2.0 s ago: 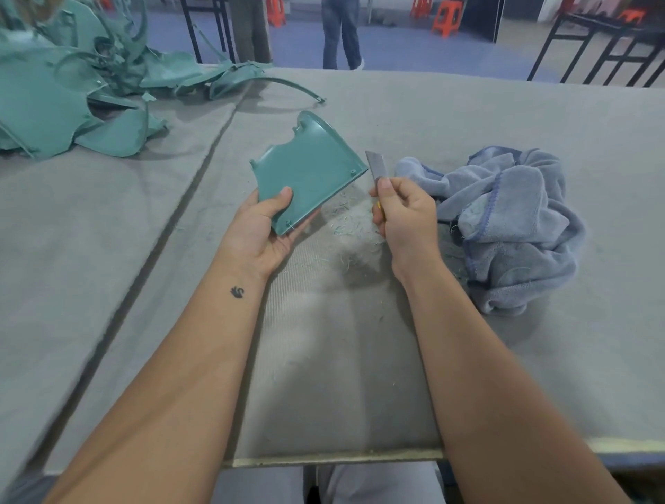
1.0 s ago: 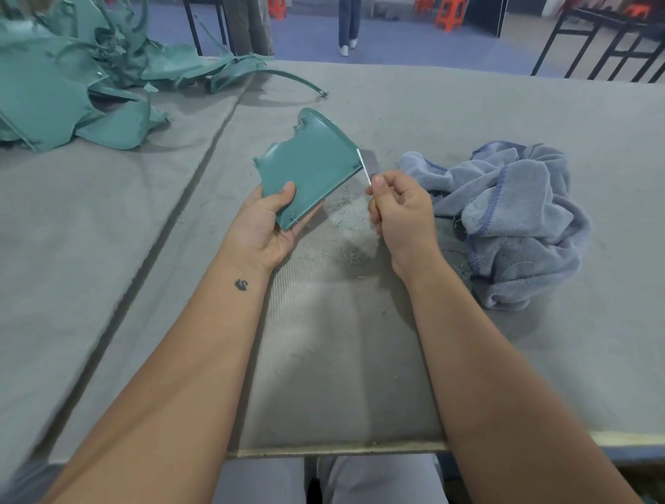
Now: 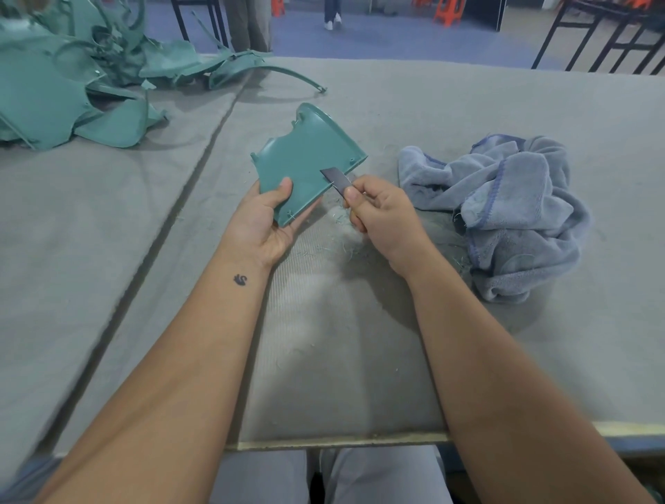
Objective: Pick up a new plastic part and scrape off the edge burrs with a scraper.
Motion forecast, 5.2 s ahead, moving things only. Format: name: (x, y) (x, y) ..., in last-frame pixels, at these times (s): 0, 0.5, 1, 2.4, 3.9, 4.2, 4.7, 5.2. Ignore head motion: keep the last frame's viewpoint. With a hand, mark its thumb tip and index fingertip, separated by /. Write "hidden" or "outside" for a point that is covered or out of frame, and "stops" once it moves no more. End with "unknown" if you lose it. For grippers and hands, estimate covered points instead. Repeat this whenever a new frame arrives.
teal plastic panel with thin curved arm: (306, 161) (300, 154) (301, 149) (290, 158) (282, 152) (286, 144) (311, 163) (310, 168)
yellow-handled scraper blade: (341, 184) (371, 173) (302, 220) (329, 191) (323, 205) (352, 192) (333, 189) (344, 185)
left hand: (291, 183)/(293, 166) (285, 174)/(291, 162) (293, 173)/(306, 166) (282, 173)/(293, 163) (273, 168)/(285, 155) (278, 166)/(278, 148) (289, 177)/(301, 172) (292, 182)/(302, 174)
right hand: (351, 191)/(352, 208) (359, 180)/(360, 180) (309, 216)/(318, 227) (343, 194)/(326, 211) (335, 210)/(334, 231) (364, 171)/(336, 204) (342, 195)/(346, 205) (349, 195)/(354, 206)

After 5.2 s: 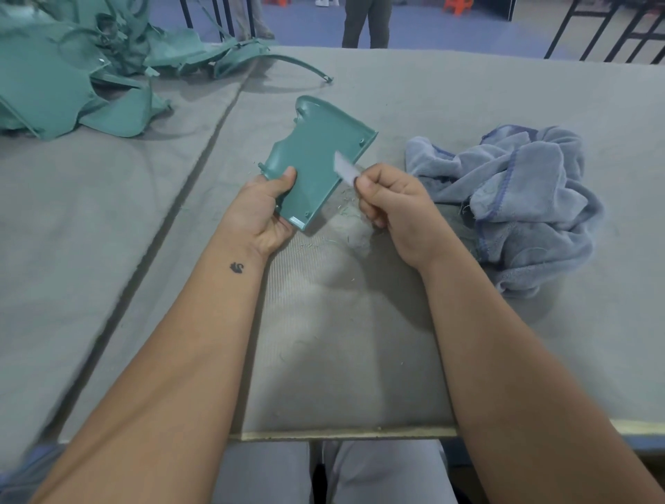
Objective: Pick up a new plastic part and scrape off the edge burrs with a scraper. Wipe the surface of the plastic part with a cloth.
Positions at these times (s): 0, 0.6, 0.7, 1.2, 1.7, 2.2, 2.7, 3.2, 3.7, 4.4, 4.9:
teal plastic panel with thin curved arm: (316, 158) (323, 161) (309, 147) (331, 115) (303, 146) (307, 152) (304, 149) (305, 148) (308, 147) (315, 141) (324, 145)
yellow-handled scraper blade: (350, 175) (395, 149) (396, 151) (384, 184) (373, 215) (373, 215) (373, 215) (373, 215) (373, 215) hidden hidden
blue-grey cloth: (519, 203) (519, 203) (519, 203) (519, 203) (519, 203) (510, 208) (517, 169) (485, 204) (520, 178) (430, 231) (403, 210)
left hand: (297, 172)/(307, 164) (297, 173)/(306, 157) (288, 166)/(295, 147) (314, 141)/(347, 135) (281, 154)/(293, 152) (287, 158)/(297, 156) (284, 156)/(294, 154) (286, 155)/(296, 154) (289, 156)/(298, 155) (296, 151)/(321, 146) (301, 153)/(320, 145)
right hand: (355, 186)/(361, 196) (394, 161)/(390, 168) (400, 167)/(392, 164) (434, 122)/(395, 92) (479, 117)/(484, 104) (523, 166)/(538, 194) (574, 51)/(592, 9) (510, 166)/(500, 168) (571, 109)/(575, 119) (397, 198)/(384, 188) (424, 85)/(436, 86)

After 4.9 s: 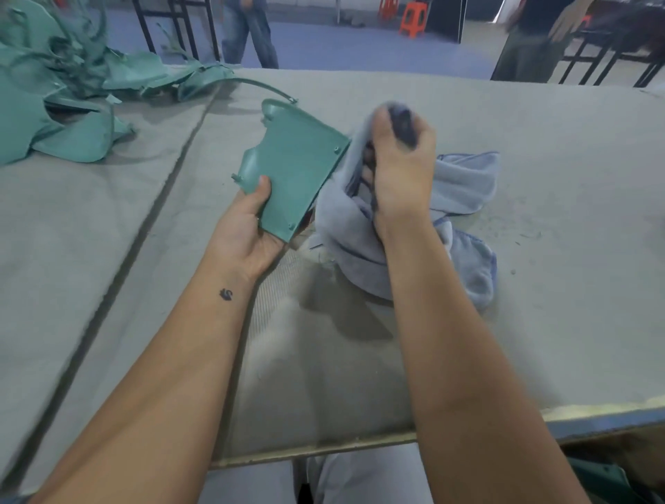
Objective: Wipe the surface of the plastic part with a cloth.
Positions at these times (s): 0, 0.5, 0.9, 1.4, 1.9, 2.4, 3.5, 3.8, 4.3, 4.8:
teal plastic panel with thin curved arm: (291, 168) (258, 150) (224, 137) (223, 145) (249, 143) (270, 158) (289, 185) (283, 201) (268, 235) (267, 239)
blue-grey cloth: (366, 229) (344, 211) (402, 219) (360, 202) (397, 211) (399, 221) (406, 222) (406, 218) (381, 208) (374, 208)
left hand: (269, 176)/(287, 167) (271, 179)/(261, 157) (238, 162)/(232, 147) (239, 167)/(229, 151) (266, 175)/(262, 155) (280, 182)/(278, 164) (274, 186)/(276, 159) (262, 195)/(268, 179) (245, 183)/(270, 180) (254, 184)/(273, 177)
right hand: (379, 114)/(390, 114) (344, 144)/(387, 123) (308, 172)/(312, 194) (368, 137)/(363, 137) (311, 165)/(301, 160) (321, 155)/(309, 195) (319, 154)/(315, 182) (345, 147)/(332, 159) (257, 200)/(262, 196) (269, 197)/(275, 206)

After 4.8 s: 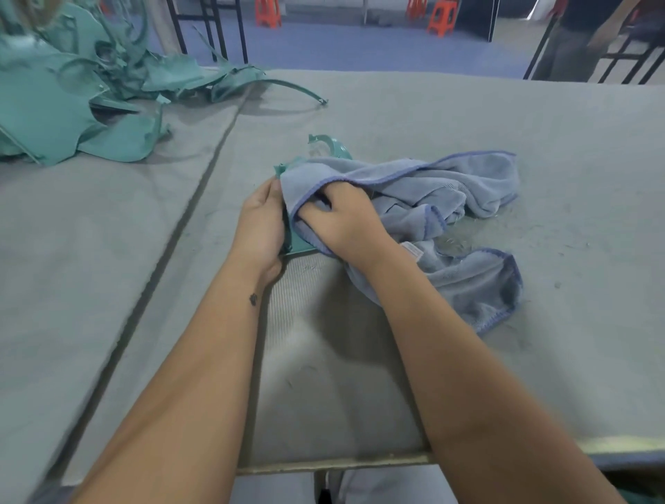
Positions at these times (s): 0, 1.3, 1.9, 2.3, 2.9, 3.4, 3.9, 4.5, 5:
teal plastic panel with thin curved arm: (296, 241) (291, 235) (292, 213) (297, 194) (319, 200) (299, 250) (301, 256) (298, 213) (298, 204)
blue-grey cloth: (416, 213) (419, 220) (423, 214) (429, 216) (428, 214) (412, 218) (408, 218) (419, 221) (429, 222)
left hand: (285, 185)/(305, 177) (292, 196)/(305, 182) (294, 196)/(307, 183) (284, 188)/(296, 172) (307, 153)/(334, 170) (260, 164)/(291, 153) (265, 163)/(305, 158) (295, 166)/(304, 153) (284, 175)/(296, 170)
right hand: (301, 198)/(306, 207) (313, 198)/(312, 215) (320, 207)/(320, 219) (336, 191)/(335, 209) (343, 181)/(333, 162) (299, 206)/(296, 219) (298, 203)/(301, 215) (331, 198)/(331, 215) (358, 158)/(346, 137)

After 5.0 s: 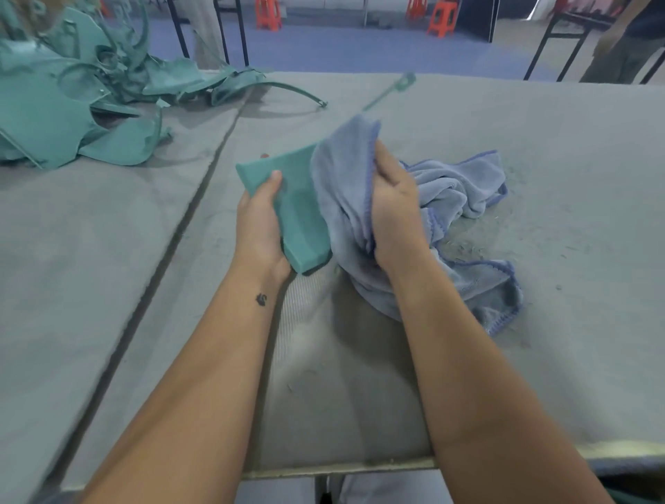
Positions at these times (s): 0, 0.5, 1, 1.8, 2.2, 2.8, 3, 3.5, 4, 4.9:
teal plastic panel with thin curved arm: (297, 206) (284, 152) (283, 171) (282, 179) (288, 177) (301, 189) (304, 187) (305, 186) (285, 167) (285, 165)
blue-grey cloth: (428, 223) (419, 221) (409, 224) (426, 225) (420, 225) (426, 220) (381, 243) (374, 244) (367, 242) (358, 238)
left hand: (282, 177)/(295, 172) (303, 185)/(291, 170) (287, 192)/(300, 182) (285, 197)/(286, 172) (297, 185)/(309, 176) (314, 196)/(323, 183) (312, 195)/(320, 180) (313, 195)/(320, 178) (273, 173)/(281, 163) (282, 179)/(303, 168)
right hand: (357, 159)/(344, 139) (326, 190)/(325, 174) (303, 206)/(300, 191) (347, 189)/(350, 205) (330, 183)/(342, 198) (347, 163)/(351, 174) (360, 164)/(361, 177) (361, 165)/(356, 180) (379, 166)/(373, 151) (343, 173)/(343, 187)

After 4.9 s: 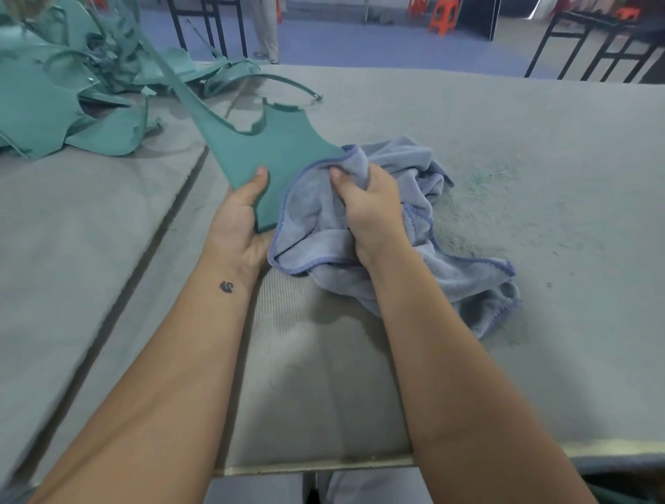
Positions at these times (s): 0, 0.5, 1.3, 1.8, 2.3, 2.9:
teal plastic panel with thin curved arm: (274, 158) (281, 163) (286, 148) (303, 154) (246, 130) (301, 163)
blue-grey cloth: (348, 234) (350, 241) (395, 228) (348, 227) (363, 220) (364, 244)
left hand: (271, 172)/(293, 162) (277, 177)/(293, 167) (284, 180)/(321, 186) (295, 177)/(310, 172) (237, 167)/(211, 106) (303, 177)/(223, 134)
right hand: (333, 167)/(333, 181) (322, 178)/(334, 168) (305, 184)/(306, 179) (381, 144)/(358, 164) (403, 133)/(374, 154) (372, 157)/(373, 173)

